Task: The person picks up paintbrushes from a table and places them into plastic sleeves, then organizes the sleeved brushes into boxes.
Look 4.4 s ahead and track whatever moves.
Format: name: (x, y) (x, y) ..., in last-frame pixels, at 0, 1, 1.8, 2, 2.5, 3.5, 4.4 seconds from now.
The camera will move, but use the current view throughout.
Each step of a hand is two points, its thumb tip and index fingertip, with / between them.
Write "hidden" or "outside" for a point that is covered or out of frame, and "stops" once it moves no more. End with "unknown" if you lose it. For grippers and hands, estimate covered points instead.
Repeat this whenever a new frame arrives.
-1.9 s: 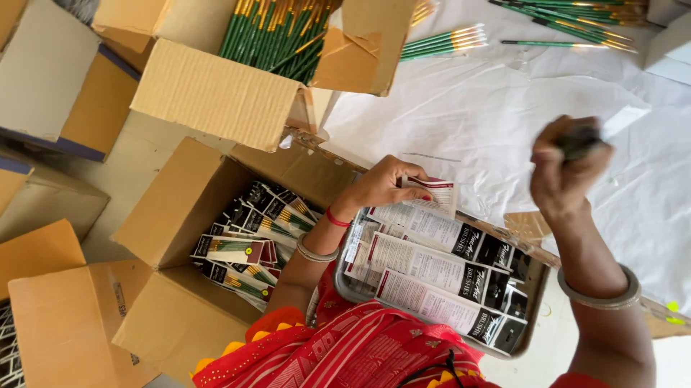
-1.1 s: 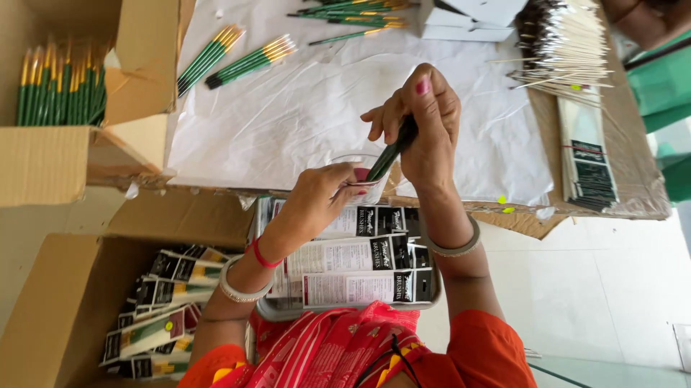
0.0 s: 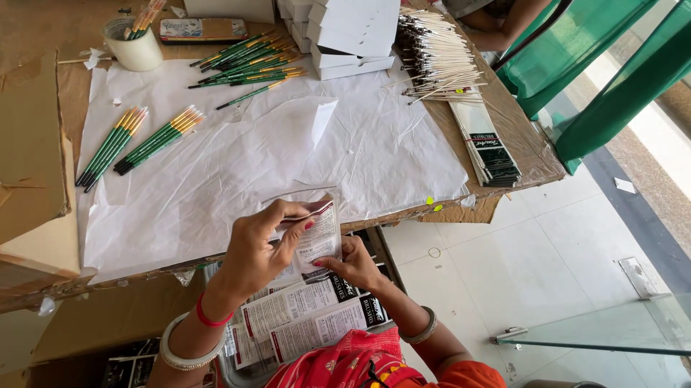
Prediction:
printed plastic brush sleeve: (315, 237) (314, 255) hidden hidden hidden hidden hidden
thin stack of printed plastic sleeves: hidden hidden (459, 155) (461, 151) (458, 146) (450, 182) (290, 247)
left hand: (310, 228)/(302, 212) (290, 218)/(288, 203) (471, 186)/(471, 173) (459, 173)/(464, 166) (461, 158)/(468, 160) (414, 190)/(408, 125) (283, 229)/(275, 214)
right hand: (319, 264)/(315, 257) (364, 244)/(363, 236) (475, 205)/(474, 190) (475, 207)/(474, 192) (473, 175)/(473, 168) (475, 184)/(462, 165) (297, 246)/(303, 233)

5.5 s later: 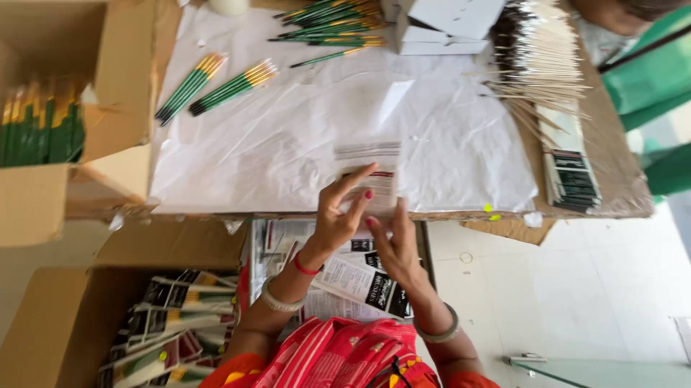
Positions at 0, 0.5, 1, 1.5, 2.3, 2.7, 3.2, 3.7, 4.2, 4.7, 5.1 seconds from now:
small bunch of green paintbrushes: (232, 88) (232, 88) (232, 88) (232, 88) (232, 88) (255, 101) (370, 93) (448, 217) (398, 198) (374, 180) hidden
thin stack of printed plastic sleeves: (369, 199) (383, 214) (368, 207) (341, 223) (344, 242) (344, 230) (343, 234) (346, 244) (353, 244) (350, 232) (339, 224)
printed plastic brush sleeve: hidden hidden hidden hidden hidden hidden hidden hidden hidden (354, 222) (348, 196)
left hand: (369, 193)/(368, 166) (387, 237)/(391, 205) (367, 237)/(378, 224) (323, 195)/(325, 187) (330, 215)/(335, 199) (337, 213)/(340, 201) (330, 208)/(331, 199) (347, 222)/(356, 200) (351, 219)/(350, 208) (355, 209)/(355, 201) (349, 193)/(349, 183)
right hand: (370, 222)/(378, 204) (414, 202)/(410, 220) (401, 223)/(398, 225) (371, 283)/(371, 271) (270, 120)/(256, 110) (255, 111)/(249, 108) (339, 110)/(354, 123) (426, 202)/(408, 215) (376, 186)/(371, 206) (363, 169)/(351, 161) (355, 189)/(361, 175)

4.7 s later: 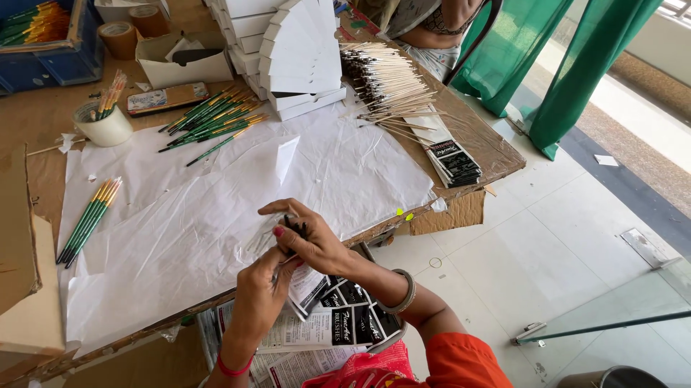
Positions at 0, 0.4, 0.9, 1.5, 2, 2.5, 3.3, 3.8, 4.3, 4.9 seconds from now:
thin stack of printed plastic sleeves: (302, 286) (286, 283) (248, 254) (258, 324) (229, 275) (270, 301) (291, 286) (280, 282) stops
printed plastic brush sleeve: (296, 275) (279, 253) (283, 264) (276, 277) (294, 251) (325, 352) stops
left hand: (297, 262)/(295, 255) (284, 250)/(281, 241) (271, 265)/(256, 270) (219, 271)/(167, 245) (201, 266)/(189, 241) (270, 287)/(261, 266) (308, 302)/(300, 279) (263, 292)/(267, 279) (234, 259)/(233, 251) (236, 258)/(236, 249)
right hand: (281, 224)/(271, 221) (286, 244)/(285, 230) (296, 294)/(305, 261) (294, 309)/(284, 280) (310, 277)/(306, 253) (308, 305)/(302, 259) (306, 264)/(323, 276) (315, 301)/(313, 284) (349, 307)/(353, 299) (348, 304)/(354, 302)

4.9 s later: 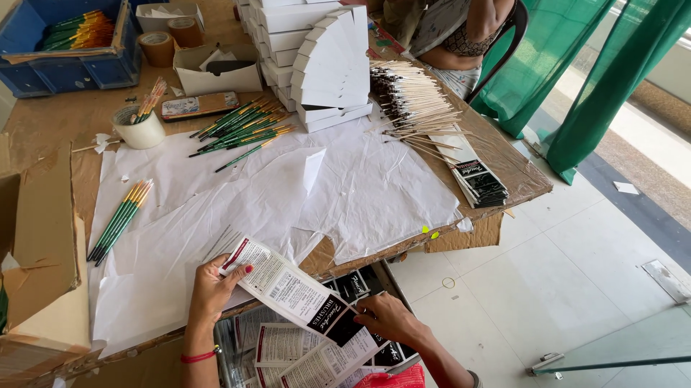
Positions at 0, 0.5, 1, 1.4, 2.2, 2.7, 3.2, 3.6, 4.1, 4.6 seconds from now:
small bunch of green paintbrushes: (119, 222) (119, 222) (141, 199) (162, 213) (322, 235) (250, 285) (273, 251) hidden hidden hidden
thin stack of printed plastic sleeves: (286, 291) (273, 309) (255, 296) (258, 298) (286, 328) (267, 321) (250, 304) (247, 299) (242, 336) (191, 336)
printed plastic brush sleeve: hidden hidden hidden hidden (296, 306) (281, 283) (290, 268) (288, 276) (298, 263) (335, 344)
left hand: (249, 266)/(249, 257) (264, 295)/(259, 282) (266, 295)/(265, 277) (265, 289)/(263, 268) (294, 302)/(291, 270) (284, 280)/(275, 279) (277, 273)/(260, 277) (278, 274)/(268, 274) (243, 274)/(218, 255) (166, 333)/(162, 333)
right hand: (358, 317)/(364, 315) (250, 245)/(249, 241) (135, 230)/(116, 228) (176, 220)/(171, 216) (331, 215)/(330, 240) (269, 218)/(273, 242) (302, 300)/(295, 278) (302, 310)/(298, 295) (305, 292)/(301, 285) (351, 334)/(338, 316)

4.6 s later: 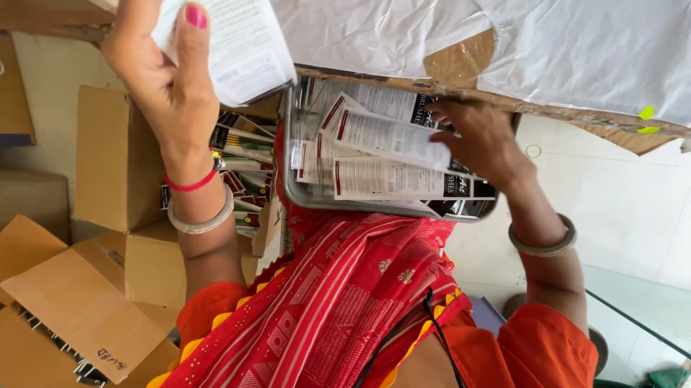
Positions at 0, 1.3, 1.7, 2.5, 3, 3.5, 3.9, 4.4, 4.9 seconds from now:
thin stack of printed plastic sleeves: (232, 43) outside outside outside outside outside stops
left hand: (193, 6)/outside (536, 91)/(591, 30) outside outside outside outside outside outside outside
right hand: (425, 145)/(422, 115) (491, 106)/(514, 61) outside outside outside outside (438, 202)/(425, 183) unknown

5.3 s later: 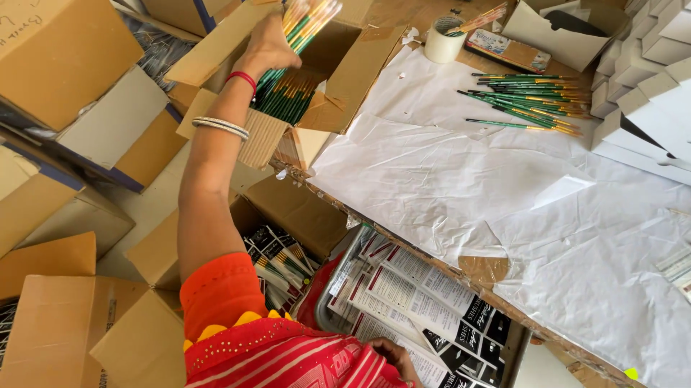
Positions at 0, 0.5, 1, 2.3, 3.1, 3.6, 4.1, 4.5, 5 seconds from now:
large bundle of green paintbrushes: (294, 38) (463, 99) (509, 294) (573, 231) (578, 246) (585, 234) (505, 197) stops
left hand: (299, 66)/(287, 38) (477, 139)/(499, 105) (509, 257)/(512, 272) (527, 256)/(561, 192) (470, 181)/(485, 158) (477, 202)/(482, 184) (506, 312)/(534, 282) (489, 301)/(498, 304) (335, 133)/(338, 131)
right hand: (375, 355)/(366, 348) (480, 238)/(492, 236) (478, 303)/(479, 293) (587, 208)/(602, 196) (587, 217)/(600, 215) (578, 208)/(587, 207) (478, 223)/(470, 212) (476, 250)/(478, 219) (505, 255)/(518, 201)

